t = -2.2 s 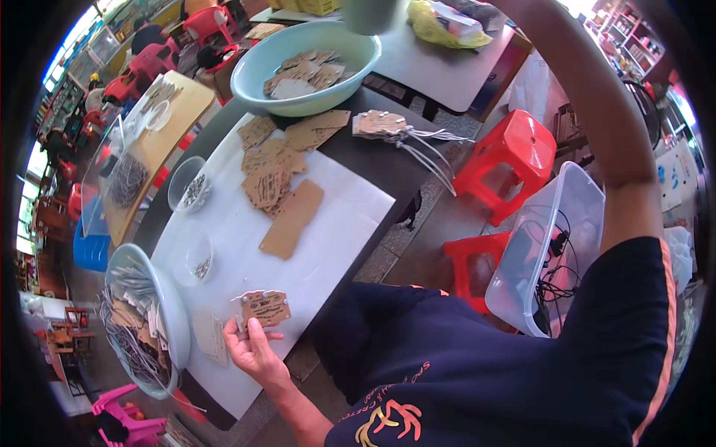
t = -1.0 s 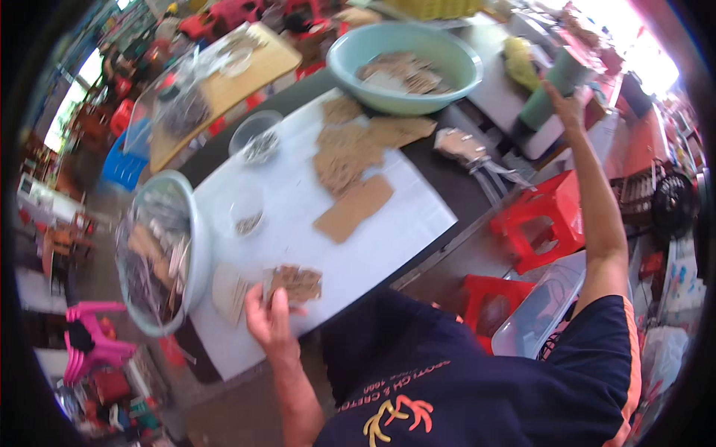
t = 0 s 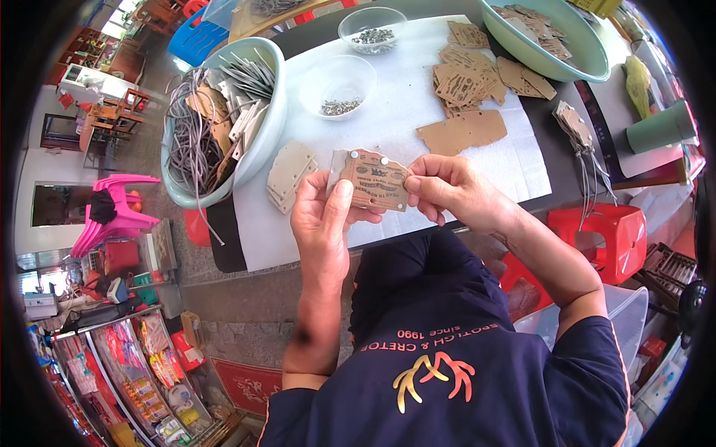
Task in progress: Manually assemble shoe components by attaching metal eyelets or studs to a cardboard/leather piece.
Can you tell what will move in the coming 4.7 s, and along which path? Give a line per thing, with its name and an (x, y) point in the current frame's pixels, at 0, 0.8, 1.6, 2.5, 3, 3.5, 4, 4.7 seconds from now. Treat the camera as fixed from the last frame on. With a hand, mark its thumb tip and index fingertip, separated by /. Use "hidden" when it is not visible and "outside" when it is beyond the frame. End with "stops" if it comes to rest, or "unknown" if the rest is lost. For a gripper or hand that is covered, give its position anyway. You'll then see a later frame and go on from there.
studded brown label with grey backing: (373, 181) (416, 156) (461, 84) hidden hidden hidden hidden hidden
brown printed label: hidden hidden hidden (443, 135) (335, 252) (317, 256) (339, 221) (345, 218)
grey perforated backing piece: hidden hidden (342, 193) (342, 193) (341, 202) (350, 200) (344, 197) (363, 224)
left hand: (341, 181)/(342, 174) (343, 188)/(354, 186) (335, 207)/(340, 203) (355, 225)/(364, 211) (309, 257)/(319, 250) (295, 260)/(303, 253) (320, 225)/(320, 211) (328, 218)/(319, 204)
right hand: (410, 179)/(407, 197) (459, 160)/(451, 172) (470, 95)/(472, 70) (470, 108)/(465, 114) (362, 204)/(362, 189) (349, 184)/(347, 170) (363, 190)/(361, 195) (372, 212)/(367, 202)

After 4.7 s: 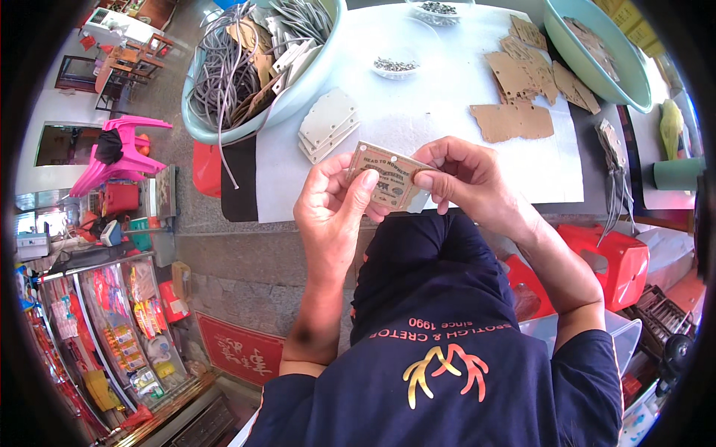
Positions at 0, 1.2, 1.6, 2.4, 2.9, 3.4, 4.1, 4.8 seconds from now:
brown printed label: (388, 178) (425, 161) (433, 166) (470, 181) (460, 174) (447, 178) (380, 185) (421, 169)
grey perforated backing piece: (401, 190) (406, 166) (414, 170) (437, 182) (440, 174) (429, 177) (367, 187) (406, 166)
left hand: (370, 174)/(360, 158) (409, 187)/(392, 140) (406, 170)/(410, 146) (422, 166)/(445, 154) (416, 160)/(433, 148) (413, 167)/(419, 154) (348, 177)/(353, 162) (401, 163)/(403, 146)
right hand: (421, 177)/(413, 167) (453, 151)/(441, 155) (460, 162)/(448, 155) (488, 171)/(474, 136) (473, 176)/(473, 137) (453, 184)/(456, 150) (433, 117)/(430, 109) (404, 68)/(385, 65)

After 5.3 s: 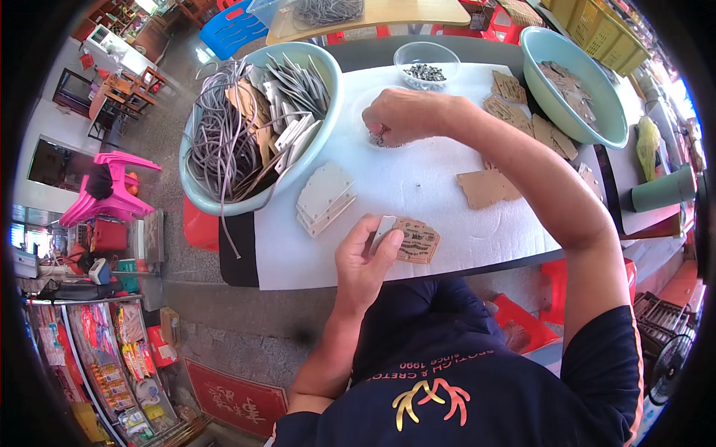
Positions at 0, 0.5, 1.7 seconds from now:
brown printed label: (413, 240) (414, 239) (403, 253)
pinch of small metal studs: (377, 136) (402, 148) (401, 197)
left hand: (396, 236)/(397, 223) (397, 234)/(398, 220) (382, 244)/(381, 229)
right hand: (391, 133)/(382, 132) (411, 150)/(408, 145) (443, 160)/(444, 156)

